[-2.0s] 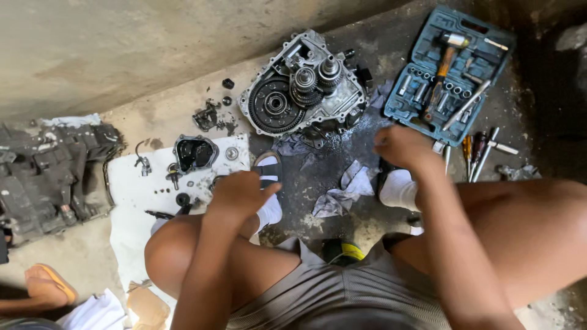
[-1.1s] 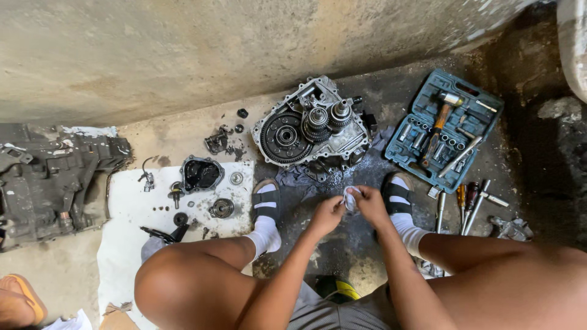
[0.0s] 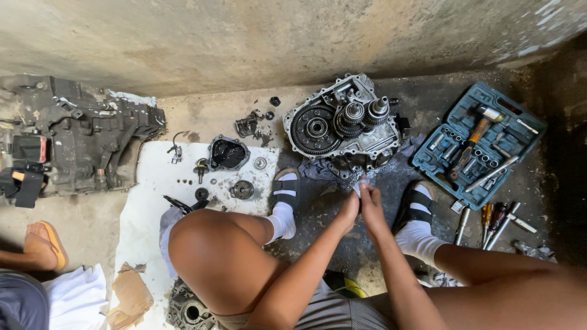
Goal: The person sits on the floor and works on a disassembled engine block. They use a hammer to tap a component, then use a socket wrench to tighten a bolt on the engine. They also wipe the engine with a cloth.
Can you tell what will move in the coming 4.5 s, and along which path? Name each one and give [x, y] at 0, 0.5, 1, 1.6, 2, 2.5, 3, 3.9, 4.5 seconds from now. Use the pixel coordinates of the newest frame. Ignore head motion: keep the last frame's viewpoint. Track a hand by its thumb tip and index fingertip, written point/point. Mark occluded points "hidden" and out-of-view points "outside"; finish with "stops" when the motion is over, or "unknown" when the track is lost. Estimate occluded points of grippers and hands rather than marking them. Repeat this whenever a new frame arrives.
grey-white cloth rag: [360, 186] [347, 200] [351, 207] [351, 207] [351, 207] [342, 198] [353, 184] [331, 199] hidden
mallet with orange and black handle: [474, 139] [474, 139] [474, 139] [474, 139] [487, 134] outside [557, 144] [382, 151] [309, 194]
left hand: [360, 178]/[375, 181] [348, 207]/[353, 208] [239, 191]/[239, 162] [253, 244]/[252, 223] [326, 226]/[311, 232] [326, 193]/[337, 197] [338, 167]/[345, 181] [325, 188]/[328, 190] [341, 229]/[348, 234]
right hand: [363, 173]/[358, 176] [354, 185]/[353, 190] [400, 175]/[411, 176] [453, 182]/[460, 192] [447, 172]/[453, 184] [536, 190]/[538, 193] [488, 259]/[489, 256] [345, 215]/[355, 212] [300, 260]/[315, 240]

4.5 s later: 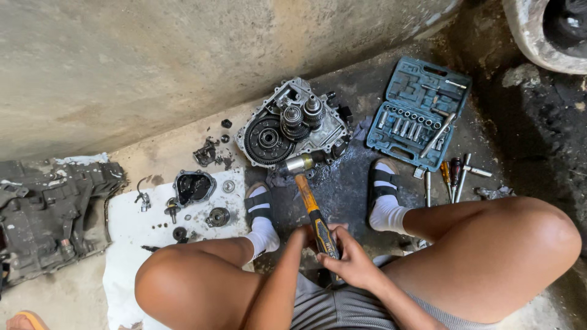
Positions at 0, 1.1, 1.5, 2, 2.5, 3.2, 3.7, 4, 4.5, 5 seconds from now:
grey-white cloth rag: hidden [309, 183] [319, 194] [320, 175] [324, 204] [346, 213] [353, 233] [352, 223] [344, 226] [348, 237]
mallet with orange and black handle: [313, 208] [333, 194] [321, 202] [327, 206] [318, 187] [352, 184] [364, 183] [357, 194] [363, 183] [418, 128]
left hand: [341, 224]/[349, 226] [311, 192]/[315, 179] [326, 186]/[330, 180] [334, 168]/[337, 168] [334, 209]/[338, 195] [356, 214]/[362, 210] [361, 235]/[366, 228] [352, 222]/[358, 221] [348, 231]/[349, 228] [358, 258]/[357, 244]
right hand: [320, 258]/[325, 239] [342, 245]/[355, 234] [339, 248]/[352, 231] [338, 247]/[353, 239] [340, 234]/[349, 220] [359, 135]/[352, 147] [376, 129]/[368, 140] [359, 151]/[352, 164] [362, 143]/[359, 155] [414, 138]/[428, 134]

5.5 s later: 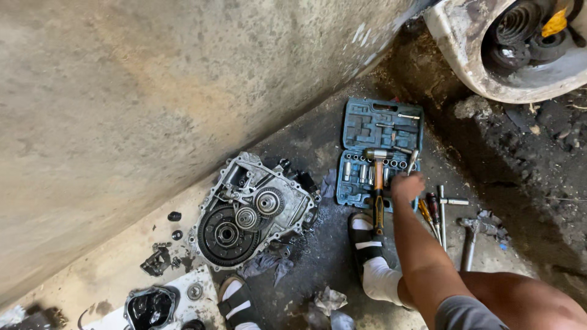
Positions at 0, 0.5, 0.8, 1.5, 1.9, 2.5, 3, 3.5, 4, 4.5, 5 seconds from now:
grey-white cloth rag: [332, 310] [337, 316] [332, 308] hidden hidden hidden hidden [315, 270] [317, 282] [315, 289] [316, 289]
chrome ratchet wrench: [412, 165] [425, 149] [446, 102] [469, 311] [439, 282] [354, 256] [372, 231] [410, 184] [398, 186] [449, 222] [468, 224]
sliding T-handle bar: [442, 214] [442, 214] [442, 214] [442, 214] [442, 214] [442, 214] [442, 214] [442, 214] [442, 214] [442, 214] [469, 198]
deep chrome socket: [459, 202] [459, 202] [459, 202] [459, 202] [459, 202] [459, 202] [459, 202] [459, 202] [459, 202] [459, 202] [446, 208]
left hand: [356, 326]/[352, 314] outside/[341, 323] outside/[343, 329] [308, 327]/[304, 323] [310, 304]/[305, 296] [336, 250]/[327, 250] [346, 240]/[340, 238] [334, 280]/[328, 285] [335, 295]/[329, 298] [324, 302]/[321, 306] [338, 317]/[333, 299]
right hand: [401, 166]/[411, 169] [419, 150]/[426, 158] [450, 111]/[456, 110] [451, 251]/[444, 267] [409, 227]/[402, 245] [342, 236]/[342, 249] [353, 235]/[351, 232] [394, 182]/[400, 180] [384, 186]/[393, 188] [433, 223]/[442, 224] [450, 228]/[461, 232]

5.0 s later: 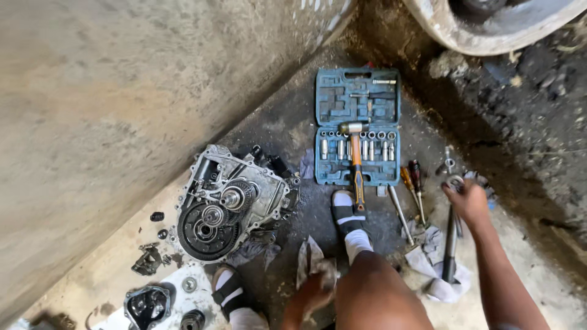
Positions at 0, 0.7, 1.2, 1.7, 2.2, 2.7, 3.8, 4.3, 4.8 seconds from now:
grey-white cloth rag: [314, 262] hidden hidden [309, 251] stops
chrome ratchet wrench: [455, 185] [427, 211] [573, 171] [402, 187] [407, 143] [359, 275] [577, 160] [426, 193] [378, 186]
sliding T-handle bar: [449, 161] outside [562, 275] [395, 205] [366, 177] [366, 177] [366, 177] [366, 177] [369, 166]
deep chrome socket: [426, 175] [393, 192] [188, 293] [255, 302] [261, 270] [279, 275] [273, 295] [272, 299] [264, 291]
left hand: [337, 286]/[332, 270] [401, 226]/[386, 210] [210, 277]/[200, 256] [263, 300]/[254, 292] [273, 263]/[278, 264] [253, 262]/[276, 269] [254, 278]/[273, 284] [288, 290]/[284, 301] [278, 277]/[276, 293]
right hand: [441, 189]/[453, 192] [401, 204]/[402, 202] [536, 156]/[540, 161] [393, 182]/[401, 184] [397, 140]/[405, 151] [364, 264]/[358, 275] [582, 155]/[543, 171] [412, 194]/[420, 198] [371, 190]/[374, 189]

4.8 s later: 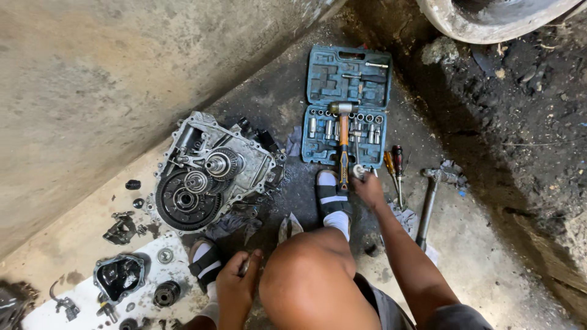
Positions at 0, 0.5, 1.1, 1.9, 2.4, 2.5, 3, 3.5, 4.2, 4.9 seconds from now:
chrome ratchet wrench: [360, 173] [383, 128] [417, 125] [375, 191] [381, 173] [387, 171] [423, 180] [438, 162] [419, 203] [367, 142]
sliding T-handle bar: [357, 148] [376, 107] [354, 83] stops
deep chrome socket: [244, 267] [250, 267] [250, 270] hidden hidden hidden hidden hidden hidden [212, 289]
long chrome extension bar: [375, 173] [375, 173] [375, 173] [378, 179] [374, 168] [380, 176] [413, 237] [414, 232] [409, 207] [376, 161]
left hand: [259, 254]/[256, 270] [264, 254]/[261, 266] [266, 266]/[260, 265] [250, 251]/[254, 253] [240, 239]/[247, 244] [232, 240]/[245, 242] [395, 230]/[377, 210] [398, 242]/[383, 248] [411, 238]/[388, 239] [205, 259]/[213, 256]
right hand: [353, 177]/[357, 176] [372, 130]/[377, 137] [404, 127]/[410, 131] [368, 187]/[367, 187] [369, 161]/[364, 161] [375, 160]/[367, 161] [406, 172]/[390, 154] [428, 140]/[404, 158] [394, 190]/[393, 197] [354, 137]/[367, 145]

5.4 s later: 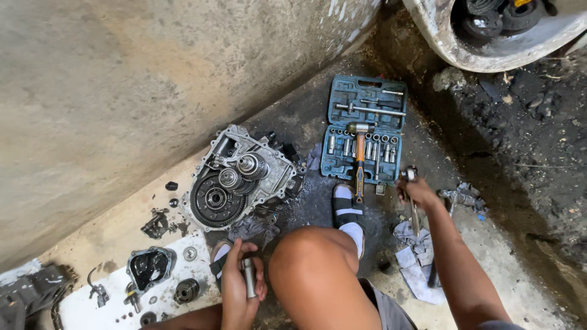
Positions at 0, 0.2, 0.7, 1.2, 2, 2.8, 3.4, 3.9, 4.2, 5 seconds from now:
chrome ratchet wrench: [412, 194] [405, 181] [387, 178] [395, 203] [411, 206] [408, 187] [413, 183] [299, 164] [297, 166] [268, 201]
deep chrome socket: [249, 278] [252, 267] [319, 215] [332, 182] [338, 189] [337, 224] [299, 194] hidden hidden [224, 190]
long chrome extension bar: [377, 161] [377, 161] [377, 161] [377, 161] [409, 163] [415, 144] [359, 144] [189, 167] [187, 173] [215, 185]
left hand: [235, 243]/[254, 248] [237, 239]/[255, 243] [325, 215]/[319, 211] [330, 176]/[328, 177] [340, 177]/[338, 188] [337, 208]/[338, 219] [296, 167]/[303, 174] [209, 158]/[233, 163] [203, 156]/[219, 172] [189, 159]/[203, 171]
right hand: [395, 179]/[394, 184] [389, 182]/[393, 186] [373, 178]/[384, 186] [382, 202]/[385, 207] [403, 190]/[399, 193] [403, 176]/[403, 175] [390, 176]/[387, 160] [268, 163]/[271, 159] [267, 147]/[263, 150] [268, 178]/[261, 183]

